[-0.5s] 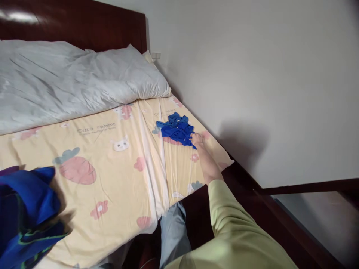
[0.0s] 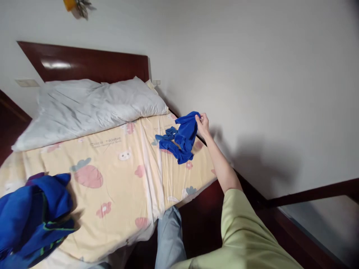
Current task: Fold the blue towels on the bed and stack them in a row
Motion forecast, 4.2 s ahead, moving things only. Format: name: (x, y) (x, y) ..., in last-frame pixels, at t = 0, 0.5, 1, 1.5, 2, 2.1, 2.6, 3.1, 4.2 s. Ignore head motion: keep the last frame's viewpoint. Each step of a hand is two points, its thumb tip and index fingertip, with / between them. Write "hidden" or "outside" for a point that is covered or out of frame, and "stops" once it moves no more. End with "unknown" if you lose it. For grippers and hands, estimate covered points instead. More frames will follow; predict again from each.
blue towel: (187, 130) (162, 154) outside outside (43, 266) outside (67, 250) (99, 234) (130, 240)
right hand: (196, 115)/(197, 118) (169, 113)/(169, 118) (113, 199)/(124, 191) (108, 234)/(106, 223) (154, 221)/(151, 219) (157, 220)/(156, 221) (203, 172)/(200, 163) (238, 150)/(229, 145) (238, 164)/(233, 165)

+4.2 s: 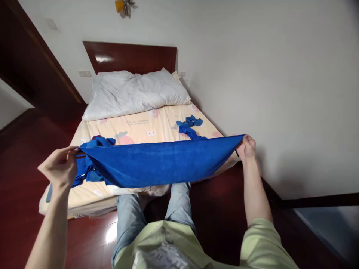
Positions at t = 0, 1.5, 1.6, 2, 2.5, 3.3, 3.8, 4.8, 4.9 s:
blue towel: (162, 163) (161, 162) (162, 158) (166, 155) (165, 157) stops
right hand: (244, 135)/(240, 139) (195, 137)/(195, 137) (195, 140)/(195, 139) (204, 160)/(206, 160) (206, 160)/(208, 160) (212, 165)/(212, 164) (166, 152)/(165, 148) (190, 144)/(192, 140) (192, 144)/(193, 140)

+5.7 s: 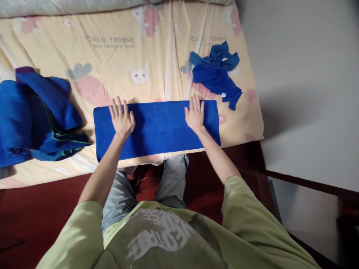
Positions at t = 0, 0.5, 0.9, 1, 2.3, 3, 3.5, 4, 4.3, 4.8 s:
left hand: (135, 114)/(127, 101) (160, 137)/(159, 125) (144, 139)/(139, 127) (132, 142)/(124, 130) (114, 169)/(110, 156) (119, 208)/(122, 197) (127, 196)/(131, 190) (153, 112)/(155, 111) (160, 106)/(160, 103) (161, 104)/(159, 104)
right hand: (186, 109)/(190, 98) (160, 135)/(158, 124) (173, 135)/(175, 124) (188, 133)/(191, 123) (203, 141)/(206, 133) (165, 157)/(164, 158) (165, 154)/(165, 154) (165, 155)/(164, 154) (167, 157)/(165, 154) (167, 154)/(164, 151)

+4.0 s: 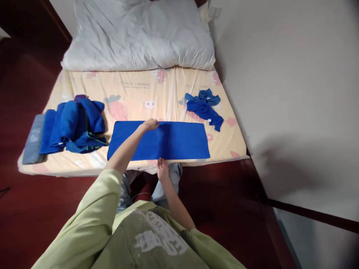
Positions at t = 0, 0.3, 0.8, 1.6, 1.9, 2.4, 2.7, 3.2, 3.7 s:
blue towel: (159, 140) (159, 141) (160, 141) (161, 141) (161, 140) (160, 138) (150, 139) (140, 111) (120, 134)
left hand: (157, 126)/(159, 127) (163, 124)/(163, 122) (164, 122)/(163, 123) (163, 119)/(162, 121) (164, 116)/(163, 117) (157, 108)/(156, 111) (139, 96)/(141, 103) (78, 56)/(84, 68) (47, 87)/(50, 96)
right hand: (163, 161)/(162, 160) (164, 162)/(163, 160) (164, 159)/(162, 157) (164, 162)/(162, 162) (163, 160)/(161, 160) (169, 159)/(168, 160) (181, 144)/(181, 146) (200, 81)/(200, 98) (184, 98)/(188, 113)

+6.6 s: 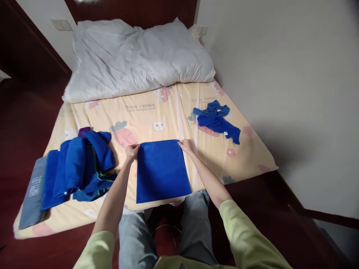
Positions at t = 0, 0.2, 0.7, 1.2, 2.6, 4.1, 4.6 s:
blue towel: (162, 170) (162, 170) (163, 169) (163, 169) (163, 167) (162, 163) (162, 160)
left hand: (139, 145)/(139, 146) (140, 142)/(139, 144) (155, 149)/(154, 141) (152, 149)/(148, 141) (140, 197)/(146, 189) (147, 192)/(150, 180) (143, 185)/(148, 174)
right hand: (177, 142)/(179, 146) (179, 141)/(179, 143) (165, 148)/(163, 142) (170, 146)/(172, 138) (191, 188)/(182, 184) (184, 186)/(179, 177) (186, 178)/(178, 171)

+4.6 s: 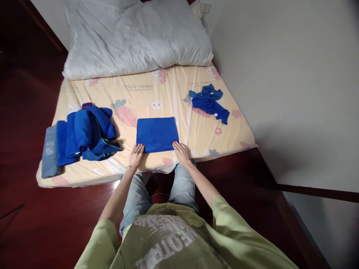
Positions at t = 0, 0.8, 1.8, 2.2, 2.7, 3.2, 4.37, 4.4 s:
blue towel: (158, 134) (158, 147) (158, 142) (158, 142) (159, 147) (159, 144) stops
left hand: (141, 153)/(145, 145) (138, 169)/(144, 160) (142, 162)/(144, 152) (140, 157)/(145, 149) (139, 163)/(142, 155) (139, 150)/(137, 148) (139, 143)/(137, 138) (139, 142)/(137, 138)
right hand: (178, 149)/(171, 144) (180, 162)/(173, 156) (176, 155)/(172, 147) (177, 151)/(171, 146) (179, 156)/(174, 151) (175, 145)/(177, 143) (174, 139)/(174, 136) (174, 138)/(174, 135)

